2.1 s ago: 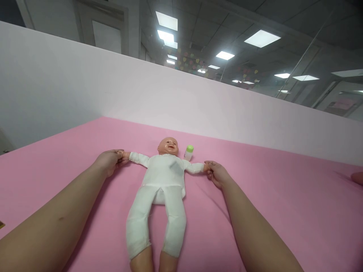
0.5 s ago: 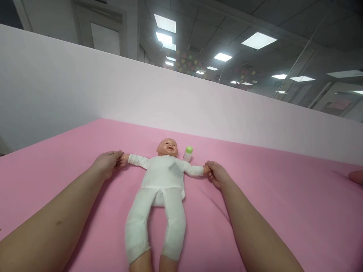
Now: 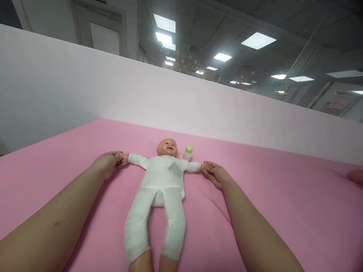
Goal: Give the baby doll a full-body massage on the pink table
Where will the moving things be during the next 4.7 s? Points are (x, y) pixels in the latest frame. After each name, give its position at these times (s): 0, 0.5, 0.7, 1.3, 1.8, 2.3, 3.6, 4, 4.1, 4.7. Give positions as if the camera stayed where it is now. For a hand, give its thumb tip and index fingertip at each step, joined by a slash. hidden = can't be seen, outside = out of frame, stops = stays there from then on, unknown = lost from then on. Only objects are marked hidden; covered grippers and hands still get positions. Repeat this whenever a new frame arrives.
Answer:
left hand: (125, 157)/(125, 153) (123, 155)/(123, 154) (122, 157)/(124, 153) (124, 156)/(124, 154) (124, 156)/(123, 153) (136, 155)/(136, 157) (156, 166)/(160, 159) (136, 157)/(135, 154) (134, 160)/(133, 154) (150, 157)/(150, 151)
right hand: (206, 167)/(207, 163) (206, 162)/(206, 166) (205, 164)/(204, 164) (203, 167)/(206, 167) (206, 164)/(207, 165) (200, 162)/(200, 162) (180, 176)/(173, 166) (200, 160)/(202, 155) (200, 164)/(201, 161) (188, 166)/(188, 155)

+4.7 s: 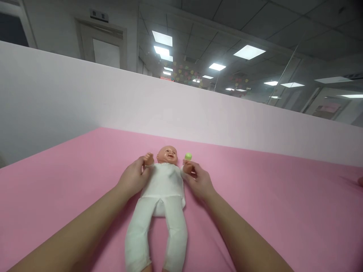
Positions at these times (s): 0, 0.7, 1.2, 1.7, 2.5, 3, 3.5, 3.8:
left hand: (150, 165)/(150, 159) (154, 173)/(158, 165) (135, 165)/(134, 162) (146, 163)/(143, 160) (154, 171)/(156, 165) (136, 165)/(134, 162) (143, 161)/(140, 160) (156, 172)/(157, 169)
right hand: (188, 173)/(187, 163) (181, 181)/(176, 174) (199, 171)/(200, 169) (193, 169)/(198, 159) (183, 178)/(181, 172) (200, 169)/(200, 167) (196, 167)/(200, 159) (182, 182)/(176, 177)

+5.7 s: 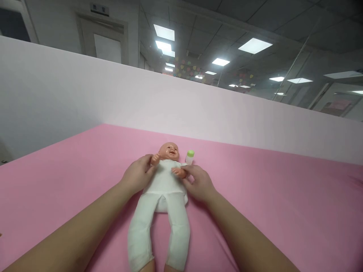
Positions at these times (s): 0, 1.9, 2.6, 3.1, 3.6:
left hand: (156, 164)/(155, 161) (151, 161)/(150, 157) (158, 172)/(164, 165) (137, 158)/(136, 158) unknown
right hand: (185, 177)/(181, 170) (191, 169)/(191, 159) (180, 182)/(175, 177) (201, 165)/(202, 162) (196, 165)/(200, 159)

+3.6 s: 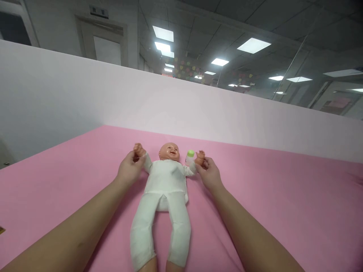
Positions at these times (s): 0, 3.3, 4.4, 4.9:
right hand: (196, 165)/(199, 159) (198, 164)/(204, 153) (186, 172)/(185, 161) (201, 165)/(203, 161)

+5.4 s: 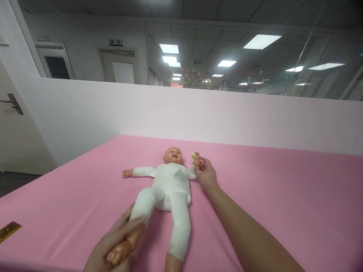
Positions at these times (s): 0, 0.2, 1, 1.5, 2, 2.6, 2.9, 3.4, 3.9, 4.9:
right hand: (194, 167)/(200, 158) (184, 172)/(183, 164) (187, 171)/(188, 165) (206, 170)/(210, 167) (196, 166)/(204, 153) (178, 180)/(170, 178) (182, 174)/(180, 166) (205, 169)/(211, 165) (198, 165)/(207, 154) (184, 172)/(184, 164)

